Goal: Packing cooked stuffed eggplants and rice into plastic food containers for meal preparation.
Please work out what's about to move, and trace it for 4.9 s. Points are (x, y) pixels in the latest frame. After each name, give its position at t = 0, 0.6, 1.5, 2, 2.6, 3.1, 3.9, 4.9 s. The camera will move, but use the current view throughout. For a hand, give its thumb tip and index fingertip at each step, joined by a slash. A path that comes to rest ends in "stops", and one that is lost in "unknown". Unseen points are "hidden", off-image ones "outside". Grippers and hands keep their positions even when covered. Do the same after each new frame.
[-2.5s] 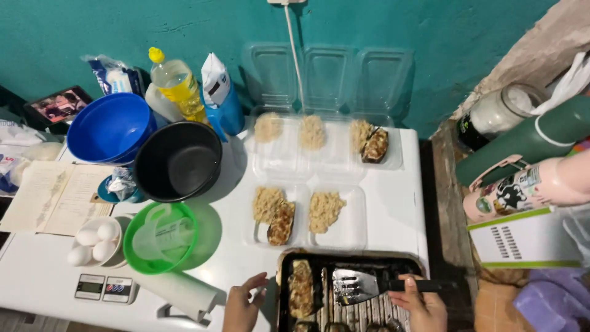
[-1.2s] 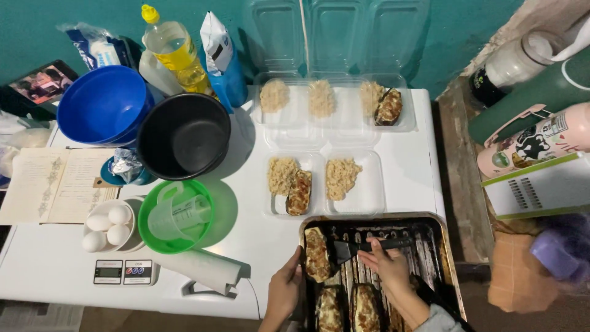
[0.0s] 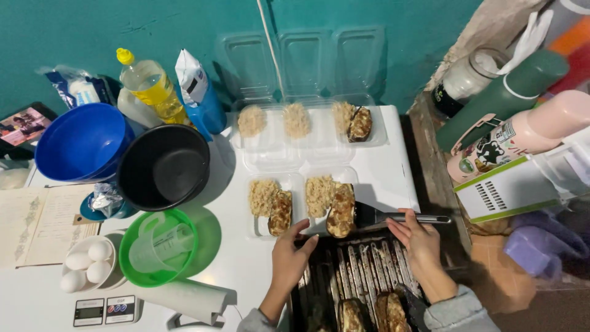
black slotted spatula: (383, 218) (373, 208) (363, 199) (353, 193) (350, 188) (353, 191) (391, 198) (397, 264)
stuffed eggplant half: (341, 210) (334, 196) (333, 195) (335, 191) (333, 194) (334, 194) (332, 203) (332, 203)
left hand: (314, 238)/(307, 222) (335, 214)/(319, 199) (332, 216)/(318, 199) (334, 215)/(318, 199) (332, 216)/(318, 200) (326, 216)/(319, 200) (308, 230)/(304, 213) (266, 293)/(262, 274)
right hand: (408, 212)/(398, 214) (398, 204)/(390, 205) (375, 191)/(374, 193) (361, 186)/(364, 185) (358, 179)/(362, 179) (364, 183)/(367, 182) (407, 188)/(406, 192) (446, 260)/(456, 276)

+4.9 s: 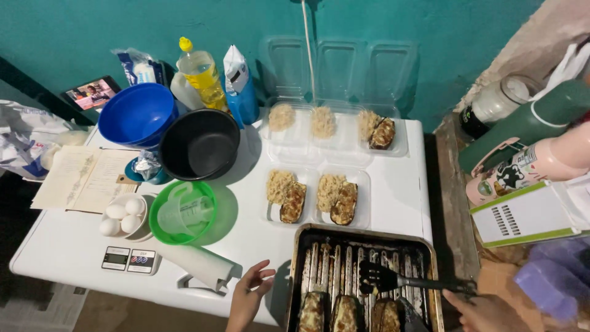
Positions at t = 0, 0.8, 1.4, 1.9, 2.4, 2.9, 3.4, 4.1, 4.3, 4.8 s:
black slotted spatula: (401, 280) hidden hidden hidden hidden hidden (385, 272) (401, 283) (410, 273) (403, 241)
stuffed eggplant half: (345, 204) (345, 204) (360, 202) (372, 201) (360, 178) (356, 181) stops
clear hinged container with rice: (342, 197) (345, 204) (365, 198) (381, 196) (370, 174) (367, 176) stops
clear hinged container with rice and eggplant: (288, 196) (290, 204) (295, 195) (305, 173) (300, 167) stops
black ridged baking tray: (365, 286) (365, 286) (365, 286) (365, 286) (365, 286) (365, 286) (365, 286) (364, 293) (361, 295) (346, 285)
left hand: (270, 279)/(269, 262) (272, 168)/(270, 168) (271, 157)/(274, 162) (262, 164)/(263, 164) (256, 176)/(253, 178) (259, 180)/(256, 180) (261, 193)/(254, 193) (291, 279)/(286, 281) (289, 281)/(283, 284) (275, 268)/(271, 272)
right hand: (452, 285)/(461, 303) (363, 169)/(361, 168) (406, 190)/(408, 191) (424, 209)/(428, 220) (412, 198)/(416, 201) (406, 199)/(407, 201) (415, 206)/(407, 208) (429, 290)/(437, 267) (435, 281)/(441, 267) (430, 247)/(425, 239)

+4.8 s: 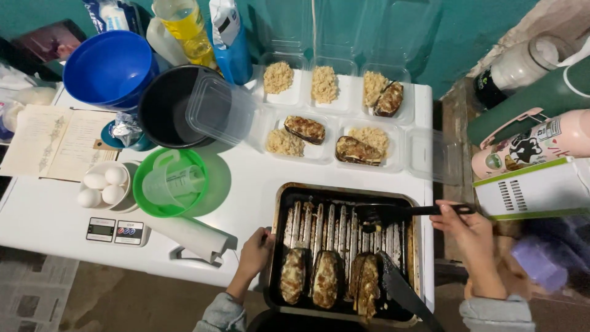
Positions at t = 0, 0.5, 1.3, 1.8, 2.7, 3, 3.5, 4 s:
black slotted spatula: (406, 211) (350, 196) (310, 214) (312, 225) (342, 168) (352, 124) (329, 63) (313, 72)
stuffed eggplant half: (294, 275) (294, 275) (294, 275) (290, 268) (316, 198) (322, 146) (294, 65) (284, 62)
black ridged baking tray: (346, 254) (343, 248) (337, 238) stops
left hand: (273, 236)/(269, 240) (279, 277)/(265, 250) (289, 308)/(265, 265) (291, 307)/(280, 272) (265, 252)/(228, 211) (256, 210)/(220, 169) (266, 92)/(258, 53) (285, 75)/(276, 52)
right hand: (435, 218)/(430, 210) (377, 182)/(371, 181) (313, 193)/(309, 195) (313, 201)/(322, 209) (363, 137)/(359, 145) (379, 89)/(375, 102) (361, 37)/(358, 46) (335, 44)/(333, 53)

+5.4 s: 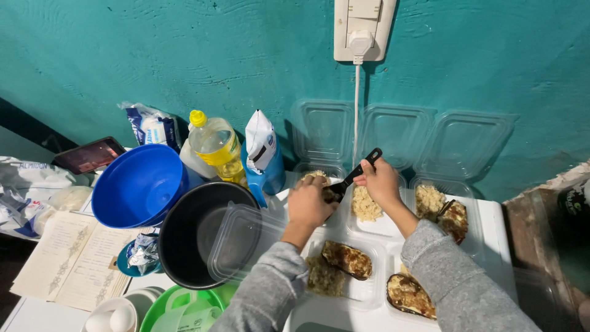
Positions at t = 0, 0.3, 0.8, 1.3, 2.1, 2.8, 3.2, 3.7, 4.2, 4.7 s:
black slotted spatula: (348, 181) (348, 180) (351, 174) (348, 164) (379, 199) outside outside outside outside outside
stuffed eggplant half: (329, 195) (334, 194) (333, 194) (331, 195) (319, 201) stops
left hand: (335, 204)/(324, 184) (334, 204)/(332, 189) (331, 198)/(331, 192) (329, 203)/(325, 188) (297, 296)/(289, 255) outside outside outside outside outside
right hand: (362, 159)/(363, 167) (362, 160)/(363, 166) (361, 152)/(364, 158) (353, 141)/(364, 132) (418, 187)/(411, 183) outside outside outside outside outside

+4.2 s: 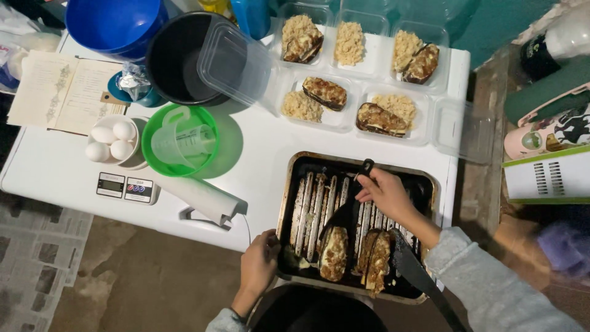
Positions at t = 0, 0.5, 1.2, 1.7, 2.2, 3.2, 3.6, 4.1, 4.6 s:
black slotted spatula: (349, 203) (342, 215) (349, 174) (393, 81) (412, 10) (391, 32) (406, 8) outside outside
stuffed eggplant half: (334, 253) (327, 255) (329, 212) (363, 109) (380, 26) (365, 43) (373, 33) (372, 38) (371, 42)
black ridged baking tray: (357, 227) (356, 227) (355, 227) (354, 200) (354, 200) hidden hidden hidden hidden
left hand: (277, 248)/(275, 232) (275, 247)/(270, 230) (274, 237)/(267, 219) (291, 172)/(285, 153) (295, 132)/(292, 121) (366, 46)/(355, 35) (371, 49)/(361, 33) (374, 58)/(363, 50) (354, 61)/(348, 51)
right hand: (360, 178)/(359, 184) (337, 193)/(349, 202) (362, 150)/(359, 160) (427, 36)/(425, 57) outside outside outside outside outside

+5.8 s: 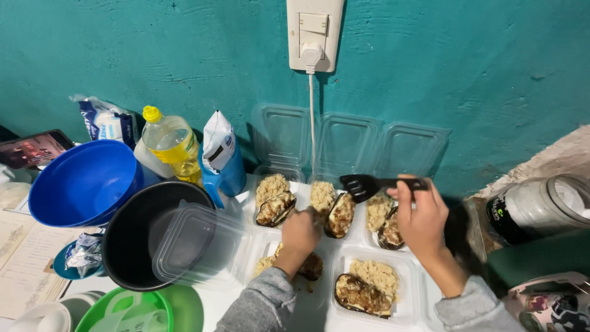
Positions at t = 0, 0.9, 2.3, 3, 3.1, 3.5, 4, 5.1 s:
black slotted spatula: (380, 184) (357, 182) (316, 198) (327, 197) (325, 201) (320, 202) (332, 185) (358, 182)
left hand: (316, 224)/(315, 218) (339, 240)/(330, 228) (320, 238)/(314, 236) (320, 236)/(313, 236) (320, 236)/(313, 235) (319, 235)/(310, 237) (320, 237)/(313, 237) (345, 240)/(333, 208)
right hand: (392, 188)/(390, 185) (371, 179)/(373, 174) (317, 201)/(310, 192) (326, 192)/(328, 194) (326, 198)/(331, 199) (323, 198)/(329, 196) (333, 180)/(338, 182) (360, 184)/(363, 180)

